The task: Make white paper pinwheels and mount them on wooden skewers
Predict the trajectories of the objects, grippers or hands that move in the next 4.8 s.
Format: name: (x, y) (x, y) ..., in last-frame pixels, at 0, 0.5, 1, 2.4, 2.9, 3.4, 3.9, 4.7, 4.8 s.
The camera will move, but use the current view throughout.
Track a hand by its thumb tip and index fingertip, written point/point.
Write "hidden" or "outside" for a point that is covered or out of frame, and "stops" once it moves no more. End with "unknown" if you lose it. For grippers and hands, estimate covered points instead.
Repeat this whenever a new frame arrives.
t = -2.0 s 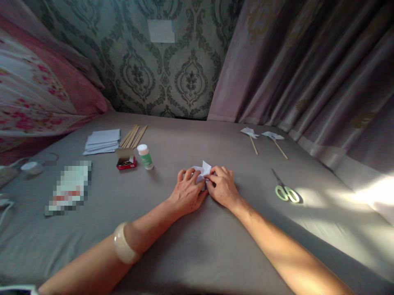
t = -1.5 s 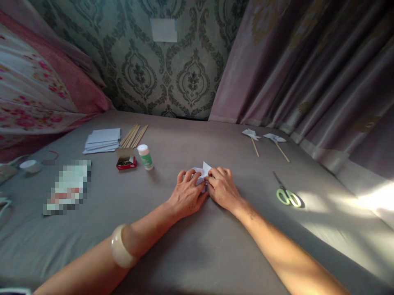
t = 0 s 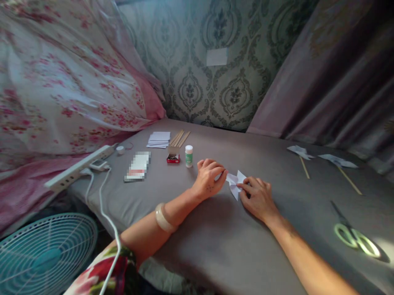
left hand: (228, 171)/(226, 175) (182, 141)/(186, 145) (165, 146)/(167, 146) (171, 157)/(174, 159) (172, 157)/(174, 160) unknown

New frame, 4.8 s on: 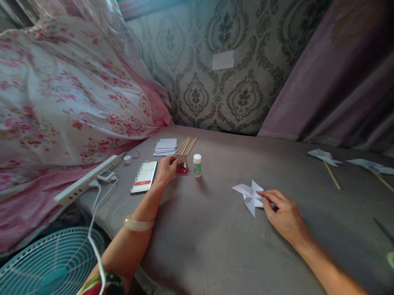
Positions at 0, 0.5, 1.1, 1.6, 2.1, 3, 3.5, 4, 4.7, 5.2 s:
white paper pinwheel: (252, 197) (252, 197) (252, 197) (252, 197) (252, 197) (252, 197) (252, 197) (253, 196) (253, 195) (257, 188)
small metal thumbtack: hidden (181, 156) (250, 184) (279, 199) (278, 202) (278, 193) hidden hidden hidden (285, 187)
left hand: (179, 160)/(180, 162) (183, 156)/(182, 156) (253, 184)/(248, 176) (284, 202)/(277, 194) (282, 206)/(277, 203) (255, 182)/(250, 185) (268, 183)/(277, 180) (289, 196)/(300, 195) (254, 190)/(247, 187) (258, 184)/(250, 182)
right hand: (263, 198)/(256, 195) (265, 197)/(257, 194) (288, 199)/(279, 192) (288, 205)/(279, 200) (284, 205)/(280, 204) (280, 193)/(278, 195) (279, 193)/(276, 194) (278, 195)/(273, 194) (277, 194)/(274, 195) (288, 190)/(284, 188)

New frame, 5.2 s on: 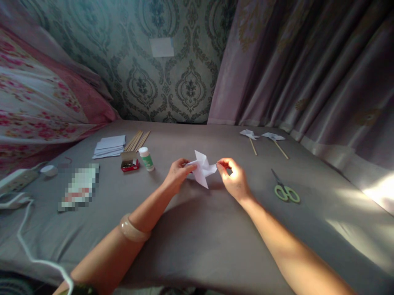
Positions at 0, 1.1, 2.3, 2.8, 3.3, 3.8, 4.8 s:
white paper pinwheel: (202, 169) (208, 165) (208, 164) (208, 165) (209, 165) (209, 165) (212, 166)
small metal thumbtack: (217, 163) (209, 168) (210, 169) (210, 170) hidden hidden hidden
left hand: (199, 166)/(194, 165) (204, 166)/(205, 163) (208, 168)/(210, 169) (209, 168)/(210, 168) (209, 168)/(210, 166) (211, 170)/(210, 167) (213, 172)/(212, 170)
right hand: (218, 164)/(217, 164) (211, 170)/(211, 170) (212, 169)/(211, 170) (213, 170)/(211, 170) (212, 169)/(211, 171) (212, 169)/(212, 170) (215, 171)/(216, 158)

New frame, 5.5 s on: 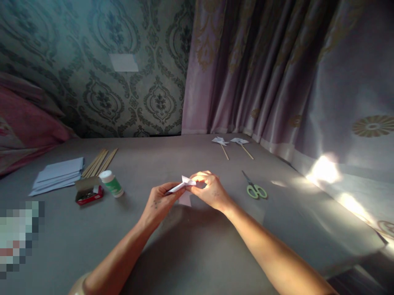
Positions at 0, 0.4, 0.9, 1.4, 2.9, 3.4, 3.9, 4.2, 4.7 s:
white paper pinwheel: (185, 185) (185, 187) (184, 187) (184, 192) (182, 189) (182, 189) (179, 196) (177, 195) (178, 206)
small metal thumbtack: hidden hidden hidden hidden (184, 189) (183, 188) (181, 192) (180, 194) (178, 205)
left hand: (188, 189)/(187, 186) (189, 190)/(188, 187) (188, 190)/(187, 191) (187, 192)/(185, 196) (180, 185)/(182, 191) (182, 192)/(185, 187) (127, 158)/(131, 166) (89, 164)/(92, 165) (109, 169)/(107, 167)
right hand: (187, 186)/(187, 187) (185, 187)/(183, 187) (184, 188)/(182, 187) (183, 191)/(182, 192) (185, 186)/(184, 189) (185, 187)/(183, 185) (181, 193)/(182, 190) (181, 194)/(179, 192) (188, 186)/(188, 182)

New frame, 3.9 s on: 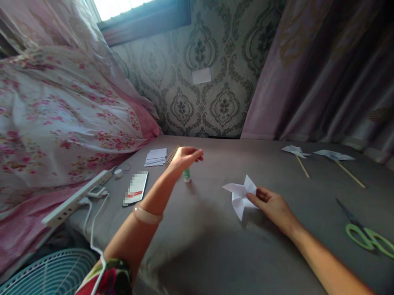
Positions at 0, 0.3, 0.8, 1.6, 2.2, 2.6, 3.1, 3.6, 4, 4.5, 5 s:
white paper pinwheel: (243, 196) (241, 195) (241, 205) stops
wooden skewer: hidden hidden hidden (181, 148) (210, 128) (218, 162) (233, 179) (236, 179) (235, 184) (228, 188) (214, 179)
small metal thumbtack: (245, 193) (243, 195) (238, 204) (238, 204) (238, 204) (238, 204) hidden hidden hidden hidden hidden
left hand: (204, 151)/(203, 158) (173, 151)/(174, 152) (181, 157)/(180, 156) (182, 148)/(180, 146) (216, 143)/(213, 145) (223, 174)/(221, 175) (233, 193)/(232, 196) (235, 194)/(233, 196) (236, 193)/(237, 195) (233, 188)/(234, 188) (219, 176)/(219, 178)
right hand: (246, 194)/(244, 192) (246, 195)/(240, 192) (252, 190)/(250, 186) (250, 190)/(247, 188) (258, 185)/(253, 186) (258, 183)/(252, 183) (237, 165)/(234, 166) (236, 163)/(235, 164) (238, 166)/(233, 167) (231, 170)/(228, 174) (247, 198)/(247, 199)

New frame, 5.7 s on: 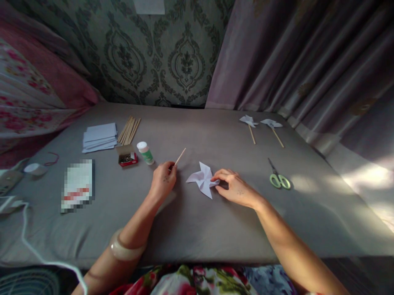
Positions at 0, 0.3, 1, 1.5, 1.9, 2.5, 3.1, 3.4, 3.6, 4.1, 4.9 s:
white paper pinwheel: (204, 179) (204, 179) (206, 184) (207, 174) (203, 172) (201, 172) (200, 171) (200, 171) (199, 171) stops
left hand: (177, 166)/(179, 167) (180, 167)/(181, 165) (203, 179)/(200, 180) (204, 173)/(199, 170) (199, 173)/(196, 169) (201, 173)/(200, 168) (202, 173)/(202, 171) (203, 174)/(202, 170) (202, 173)/(203, 169) (198, 172)/(200, 169) (198, 171)/(198, 170)
right hand: (217, 185)/(210, 184) (212, 183)/(210, 185) (216, 182)/(213, 188) (218, 174)/(215, 177) (212, 171)/(209, 175) (207, 172)/(208, 174) (206, 170)/(208, 174) (206, 169)/(207, 174) (205, 169)/(206, 174) (202, 169)/(203, 173) (201, 168)/(201, 172)

